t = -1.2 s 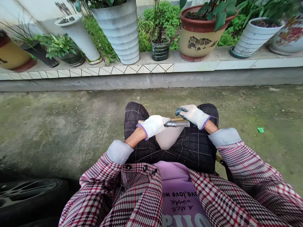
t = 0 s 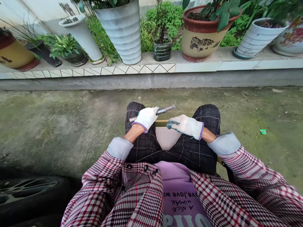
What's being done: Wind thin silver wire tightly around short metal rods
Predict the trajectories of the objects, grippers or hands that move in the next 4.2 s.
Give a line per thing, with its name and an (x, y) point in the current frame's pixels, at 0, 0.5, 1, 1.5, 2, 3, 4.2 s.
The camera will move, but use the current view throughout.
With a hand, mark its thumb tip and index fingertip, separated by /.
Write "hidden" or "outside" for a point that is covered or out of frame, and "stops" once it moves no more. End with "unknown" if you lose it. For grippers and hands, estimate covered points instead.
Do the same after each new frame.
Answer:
short metal rod: (152, 113) (162, 120) (154, 119) (159, 114) (155, 106) (155, 112) (155, 119)
thin silver wire: (161, 111) (171, 118) (165, 118) (164, 112) (158, 102) (163, 108) (166, 120)
left hand: (156, 113)/(156, 112) (167, 123)/(167, 123) (158, 118)/(159, 118) (166, 119)/(163, 121) (162, 109)/(164, 107) (161, 112)/(162, 110) (157, 119)/(159, 119)
right hand: (169, 125)/(171, 129) (177, 117)/(176, 121) (173, 125)/(172, 124) (173, 118)/(173, 121) (172, 114)/(171, 118) (172, 121)/(174, 125) (173, 122)/(173, 123)

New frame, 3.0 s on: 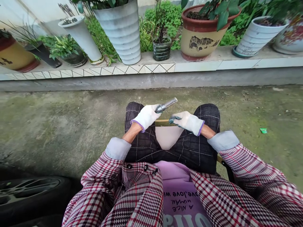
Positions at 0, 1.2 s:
short metal rod: (154, 112) (155, 119)
thin silver wire: (162, 108) (165, 119)
left hand: (161, 112)/(162, 110) (157, 119)/(158, 119)

